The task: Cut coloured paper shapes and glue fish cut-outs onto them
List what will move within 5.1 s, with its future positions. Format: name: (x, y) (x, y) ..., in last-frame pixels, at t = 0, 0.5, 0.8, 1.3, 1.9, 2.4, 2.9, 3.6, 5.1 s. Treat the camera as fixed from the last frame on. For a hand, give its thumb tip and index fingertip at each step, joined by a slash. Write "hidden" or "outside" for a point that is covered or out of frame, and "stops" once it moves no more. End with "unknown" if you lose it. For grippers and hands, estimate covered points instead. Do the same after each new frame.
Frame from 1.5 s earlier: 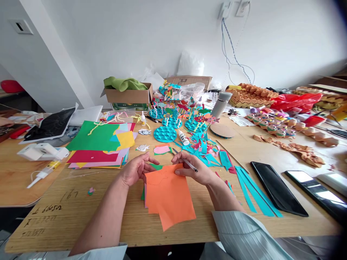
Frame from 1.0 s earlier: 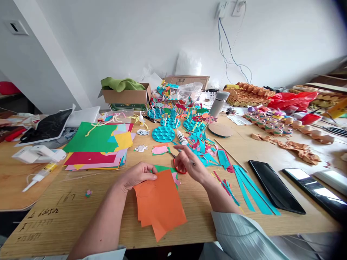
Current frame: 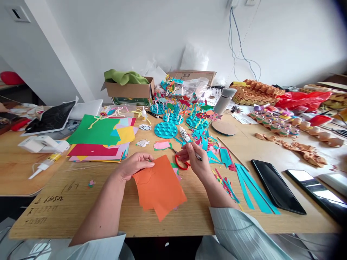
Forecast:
pen: (195, 154) (191, 157) (189, 157) (184, 155) (172, 148) (170, 151) stops
left hand: (157, 165)/(154, 165) (165, 171)/(162, 173) (164, 168)/(165, 169) (148, 147)/(148, 149) stops
right hand: (188, 144)/(183, 150) (180, 150)/(180, 155) (179, 151)/(179, 156) (176, 154)/(174, 154) (172, 153)/(164, 149) (172, 157)/(164, 154) stops

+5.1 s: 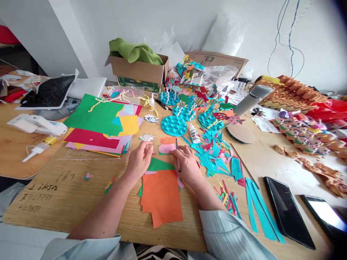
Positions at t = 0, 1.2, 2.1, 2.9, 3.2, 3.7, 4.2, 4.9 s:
orange paper sheet: (162, 198) (162, 198) (162, 198) (162, 198) (162, 198) (163, 198) (164, 189) (164, 179)
pen: (177, 155) (178, 155) (173, 160) (171, 157) (171, 157) (173, 158) (181, 155) (190, 153)
left hand: (153, 147)/(152, 146) (160, 153)/(163, 147) (156, 148)/(159, 147) (156, 148)/(159, 150) (156, 149)/(159, 150) (157, 148)/(160, 149) (165, 162)/(164, 162) (163, 160)/(161, 161)
right hand: (178, 161)/(169, 155) (176, 159)/(170, 155) (171, 181)/(168, 170) (171, 182)/(167, 170) (171, 181)/(166, 170) (173, 182)/(167, 167) (176, 173)/(172, 158) (177, 160)/(179, 153)

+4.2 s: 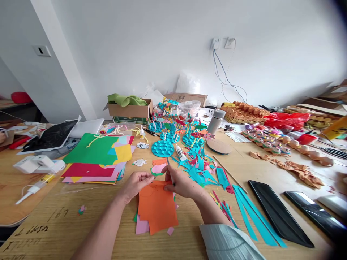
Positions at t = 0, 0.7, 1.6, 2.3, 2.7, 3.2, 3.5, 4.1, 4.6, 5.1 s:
orange paper sheet: (158, 207) (157, 195) (163, 213) (149, 180) (142, 160) (138, 154) (132, 150) (135, 160) (139, 162) (145, 162)
pen: (170, 170) (175, 167) (173, 176) (186, 171) hidden hidden hidden hidden hidden hidden
red-handled scissors: (177, 177) (177, 177) (177, 177) (177, 177) (177, 177) (173, 180) (173, 178) (160, 178) (151, 174) (159, 166)
left hand: (155, 178)/(156, 180) (154, 176)/(153, 179) (156, 181)/(156, 186) (136, 168)/(136, 168) (128, 164)/(127, 161) (130, 164)/(126, 159) (128, 165)/(125, 159) (135, 166)/(132, 161) (135, 166)/(134, 160) (137, 171)/(137, 163)
right hand: (167, 190)/(162, 175) (165, 175)/(167, 169) (161, 183)/(164, 178) (182, 169)/(177, 166) (190, 173)/(178, 169) (175, 177)/(179, 179) (175, 176)/(179, 180) (168, 178)/(169, 176) (169, 169)/(167, 167) (171, 166)/(170, 160)

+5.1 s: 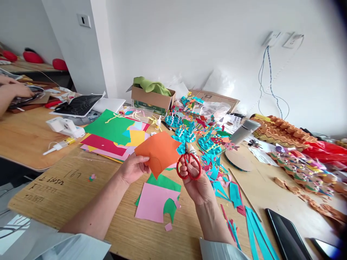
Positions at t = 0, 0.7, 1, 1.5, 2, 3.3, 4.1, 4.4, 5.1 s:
orange paper sheet: (159, 152) (165, 168) (166, 168) (168, 165) (167, 160) (147, 136) (169, 169) (171, 165) (142, 142)
red-handled scissors: (188, 163) (189, 168) (189, 163) (191, 162) (192, 164) (181, 174) (196, 167) stops
left hand: (149, 159)/(151, 151) (159, 171)/(160, 165) (160, 171)/(160, 166) (162, 163)/(159, 168) (162, 166)/(159, 169) (147, 149)/(146, 148) (158, 171)/(155, 171) (158, 166)/(154, 166) (132, 134)/(133, 133)
right hand: (187, 165)/(187, 158) (195, 157)/(184, 157) (178, 167)/(182, 158) (183, 163)/(185, 158) (196, 159)/(190, 158) (177, 165)/(175, 170) (185, 165)/(191, 165) (187, 163)/(193, 163) (189, 162)/(195, 163)

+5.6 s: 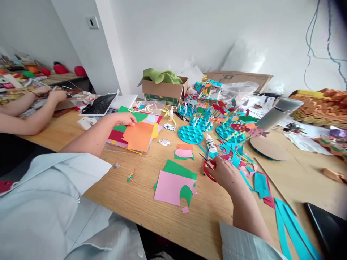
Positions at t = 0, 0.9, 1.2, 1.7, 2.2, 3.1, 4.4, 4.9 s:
orange paper sheet: (139, 136) (139, 135) (148, 136) (171, 187) (173, 194) (175, 199) stops
red-handled scissors: (209, 167) (215, 169) (217, 168) (219, 168) (220, 168) (209, 161) (197, 169) (187, 181)
left hand: (139, 124)/(137, 125) (140, 125)/(138, 124) (141, 122)/(142, 122) (167, 168)/(168, 170) (166, 173)/(169, 175) (163, 177)/(172, 175) (146, 131)/(145, 128) (120, 135)/(125, 128)
right hand: (207, 166)/(212, 167) (213, 167)/(218, 166) (213, 164)/(220, 166) (213, 166)/(220, 164) (214, 166)/(220, 165) (203, 159)/(209, 162) (197, 167)/(199, 168) (199, 183)/(197, 181)

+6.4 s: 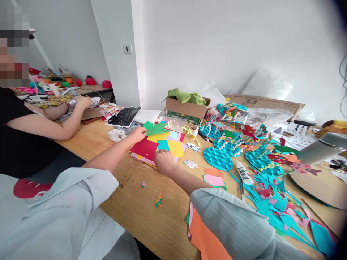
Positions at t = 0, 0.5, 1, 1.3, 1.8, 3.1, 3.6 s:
large green paper sheet: hidden hidden (152, 132) (153, 133) (160, 139) stops
small blue paper rectangle: (163, 145) (162, 146) (172, 143) (203, 152) (219, 228) (209, 222) (208, 223)
right hand: (155, 158)/(157, 156) (161, 151)/(168, 144) (176, 140)/(178, 139) (208, 155)/(212, 155) (232, 228)/(228, 230) (222, 221)/(219, 217) (221, 221)/(217, 217)

